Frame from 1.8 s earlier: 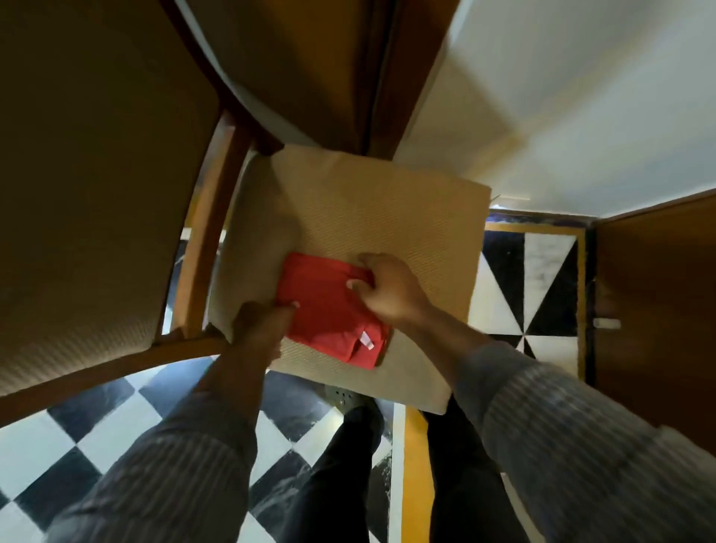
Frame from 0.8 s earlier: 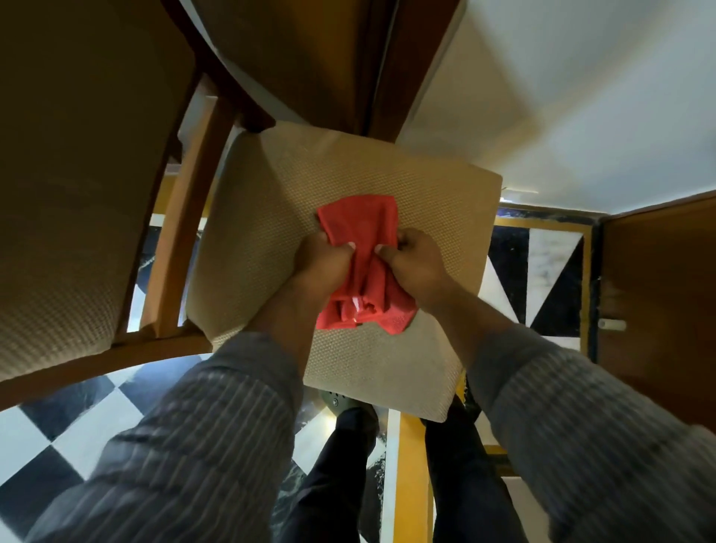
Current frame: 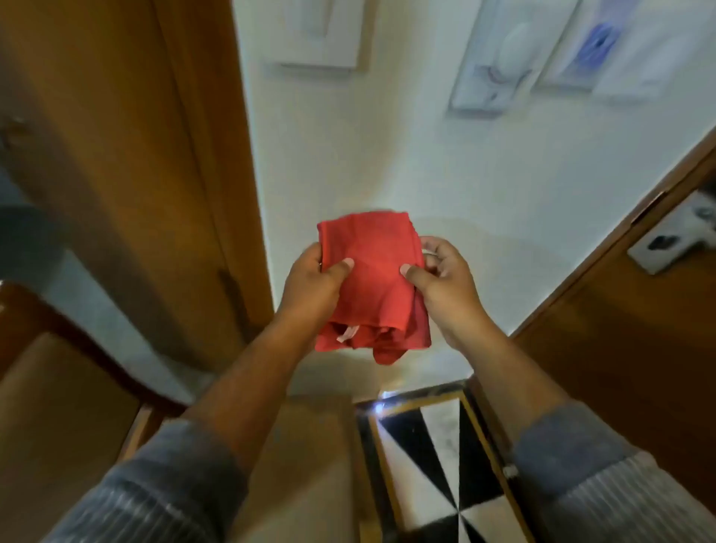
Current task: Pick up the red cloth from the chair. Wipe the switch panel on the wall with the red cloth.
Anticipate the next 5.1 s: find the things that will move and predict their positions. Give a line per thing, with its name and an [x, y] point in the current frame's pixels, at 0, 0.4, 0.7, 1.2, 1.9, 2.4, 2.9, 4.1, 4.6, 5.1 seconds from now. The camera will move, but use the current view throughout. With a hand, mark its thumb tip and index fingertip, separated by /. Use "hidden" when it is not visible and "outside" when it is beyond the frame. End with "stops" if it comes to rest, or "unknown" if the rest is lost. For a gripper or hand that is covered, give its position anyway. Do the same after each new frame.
red cloth: [373, 283] [691, 54] [703, 42] outside outside [678, 19] [680, 46] [679, 36] [690, 32] [690, 27]
left hand: [348, 258]/[349, 242] [553, 90]/[555, 53] [571, 75]/[599, 48] [605, 6]/[575, 28] outside outside outside outside unknown
right hand: [405, 269]/[410, 244] [596, 115]/[672, 42] [599, 101]/[635, 35] [545, 94]/[593, 51] [549, 61]/[588, 10] [520, 83]/[542, 23] [517, 97]/[540, 39] [521, 81]/[568, 18] [524, 94]/[559, 31] [520, 86]/[578, 19]

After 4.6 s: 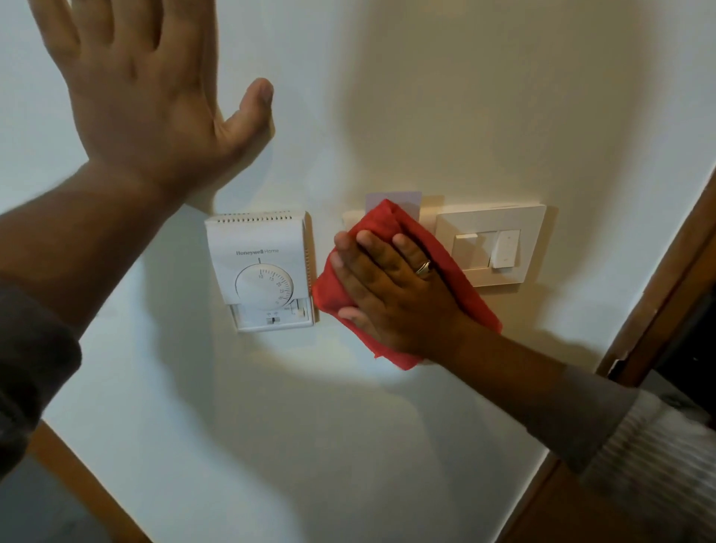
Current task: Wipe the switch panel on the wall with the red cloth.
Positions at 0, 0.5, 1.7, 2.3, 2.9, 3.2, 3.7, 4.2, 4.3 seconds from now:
red cloth: [401, 286] [387, 292] [388, 276] [406, 292] [424, 291] [418, 307] [426, 294] [417, 292] [406, 299]
right hand: [337, 296]/[335, 244] [326, 290]/[350, 232] [323, 261]/[358, 194] [343, 293]/[341, 244] [362, 292]/[385, 234] [367, 319]/[357, 274] [369, 301]/[378, 244] [359, 292]/[374, 238] [359, 301]/[370, 250]

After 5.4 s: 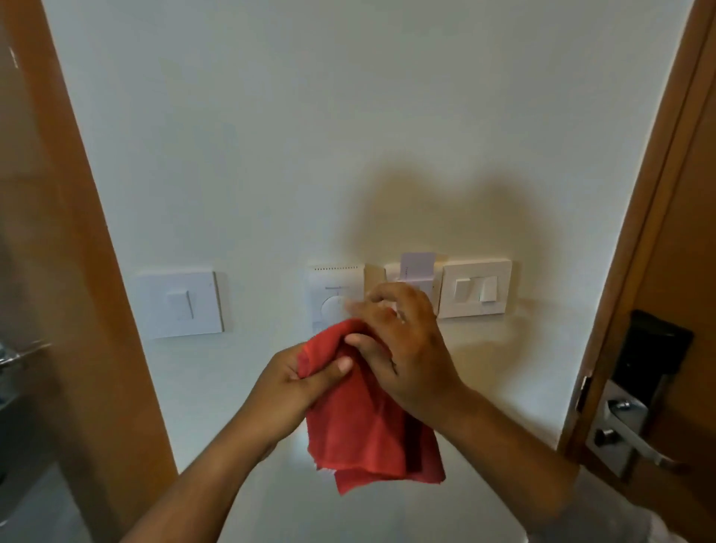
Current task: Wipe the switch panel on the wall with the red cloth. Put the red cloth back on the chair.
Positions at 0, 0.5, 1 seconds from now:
red cloth: [367, 410] outside outside
left hand: [359, 362]/[360, 341] [188, 524]/[202, 512] outside
right hand: [351, 328]/[354, 292] [219, 524]/[215, 526] outside

